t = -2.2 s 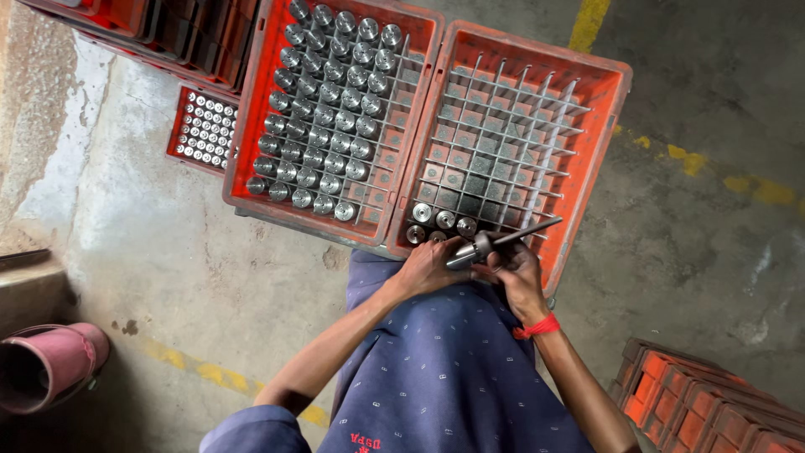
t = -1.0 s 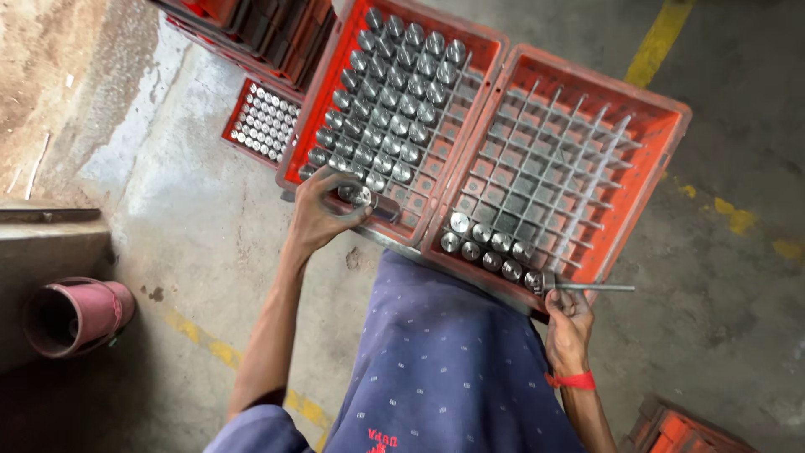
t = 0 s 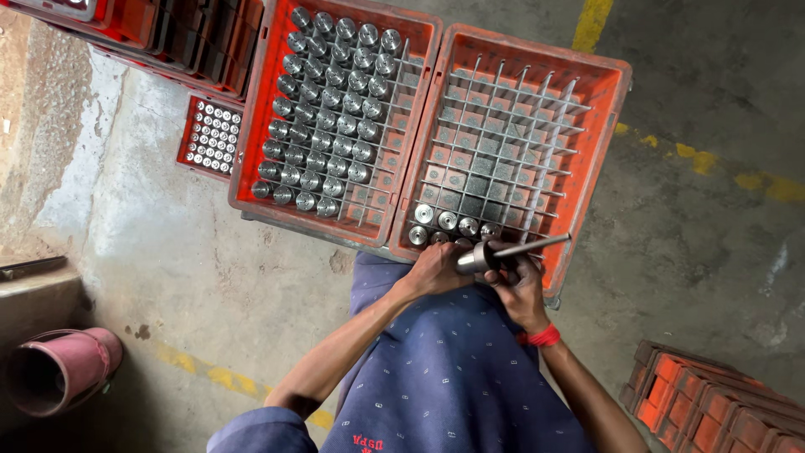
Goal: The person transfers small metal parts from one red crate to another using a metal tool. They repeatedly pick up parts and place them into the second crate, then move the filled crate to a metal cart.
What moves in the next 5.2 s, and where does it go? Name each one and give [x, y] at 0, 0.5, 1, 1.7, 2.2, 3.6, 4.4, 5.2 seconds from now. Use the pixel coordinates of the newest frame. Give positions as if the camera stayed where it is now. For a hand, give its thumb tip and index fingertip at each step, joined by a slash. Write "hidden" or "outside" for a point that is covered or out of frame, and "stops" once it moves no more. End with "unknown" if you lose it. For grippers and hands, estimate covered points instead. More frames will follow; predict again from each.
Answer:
metal tool with round head and long rod: [513, 250] [597, 260] [552, 259] [476, 225] [521, 248] [567, 256] [525, 244] [586, 233]
shiny steel cylinder: [468, 262] [511, 244] stops
shiny steel cylinder: [357, 172] [357, 172] [357, 172] [391, 202] [468, 262] hidden hidden hidden
shiny steel cylinder: [361, 150] [361, 150] [361, 150] [361, 150] [361, 150] [362, 157] [478, 261] [439, 195]
left hand: [474, 276]/[473, 252] [484, 266]/[513, 244] [361, 199]/[357, 174] [410, 211]/[405, 201] [488, 278]/[475, 251] [381, 164]/[363, 145] [490, 276]/[488, 244] [438, 218]/[445, 193]
right hand: [489, 271]/[495, 244] [562, 269]/[576, 266] [525, 267]/[533, 250] [452, 243]/[463, 220] [488, 267]/[498, 238] [542, 265]/[549, 247] [498, 266]/[503, 236] [561, 244]/[568, 230]

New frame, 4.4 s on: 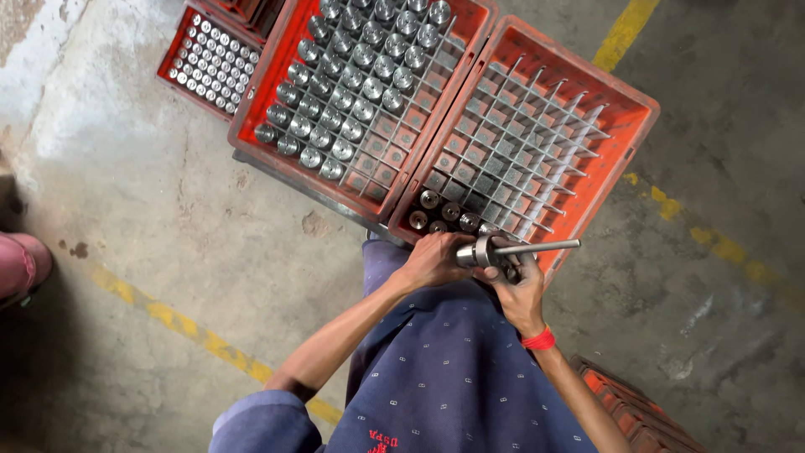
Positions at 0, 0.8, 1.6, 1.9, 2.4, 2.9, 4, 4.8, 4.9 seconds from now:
metal tool with round head and long rod: [516, 249] [568, 251] [522, 262] [517, 236] [529, 240] [549, 261] [526, 245] [541, 255] [565, 256]
shiny steel cylinder: [467, 255] [443, 182] stops
shiny steel cylinder: [391, 99] [391, 99] [389, 120] [449, 235] [463, 251] [461, 192] stops
shiny steel cylinder: [402, 78] [402, 78] [402, 78] [402, 78] [402, 78] [402, 78] [463, 248] [477, 259] [476, 223]
left hand: [472, 272]/[477, 241] [434, 205]/[448, 182] [408, 148]/[404, 127] [455, 245]/[455, 226] [468, 267]/[466, 232] [431, 175]/[445, 165] [464, 260]/[469, 237] [476, 274]/[480, 236] [464, 249]/[476, 213]
right hand: [486, 265]/[495, 237] [542, 256]/[552, 245] [499, 267]/[508, 252] [487, 250]/[496, 228] [510, 255]/[514, 233] [526, 265]/[534, 255] [497, 260]/[509, 238] [520, 266]/[527, 248] [538, 261]/[546, 245]

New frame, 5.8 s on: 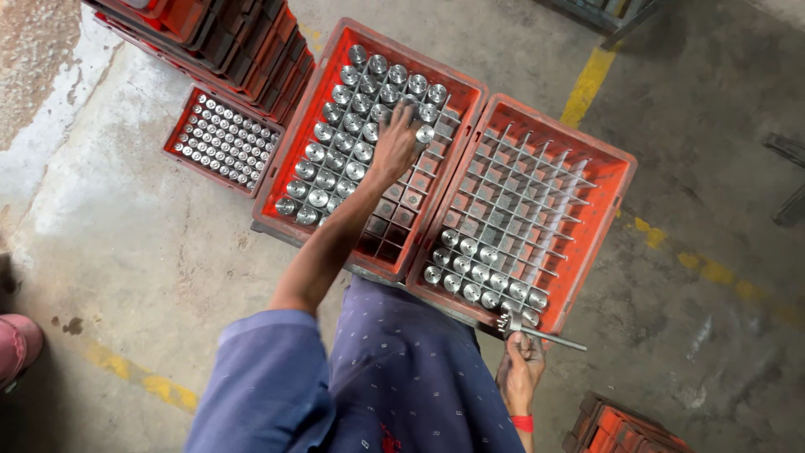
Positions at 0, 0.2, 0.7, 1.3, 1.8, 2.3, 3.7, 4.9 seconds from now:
metal tool with round head and long rod: [536, 333] [532, 339] [525, 290] [581, 295] [557, 321] [546, 332] [583, 300] [540, 332]
shiny steel cylinder: [424, 133] [416, 154] [474, 296] [500, 265] stops
shiny steel cylinder: [428, 112] [428, 112] [428, 112] [428, 112] [428, 112] [428, 115] [511, 268] [518, 270]
shiny steel cylinder: [436, 93] [436, 93] [436, 93] [436, 93] [436, 93] [436, 93] [436, 93] [423, 139]
left hand: [431, 141]/[421, 116] [433, 175]/[422, 155] [476, 309]/[475, 282] [482, 281]/[501, 258] [427, 159]/[431, 143] [430, 128]/[424, 100] [496, 283]/[524, 269] [437, 163]/[432, 142]
right hand: [517, 335]/[522, 323] [511, 339]/[518, 326] [499, 303]/[506, 280] [554, 299]/[560, 284] [535, 325]/[541, 312] [524, 333]/[531, 320] [557, 307]/[567, 298] [519, 332]/[527, 317]

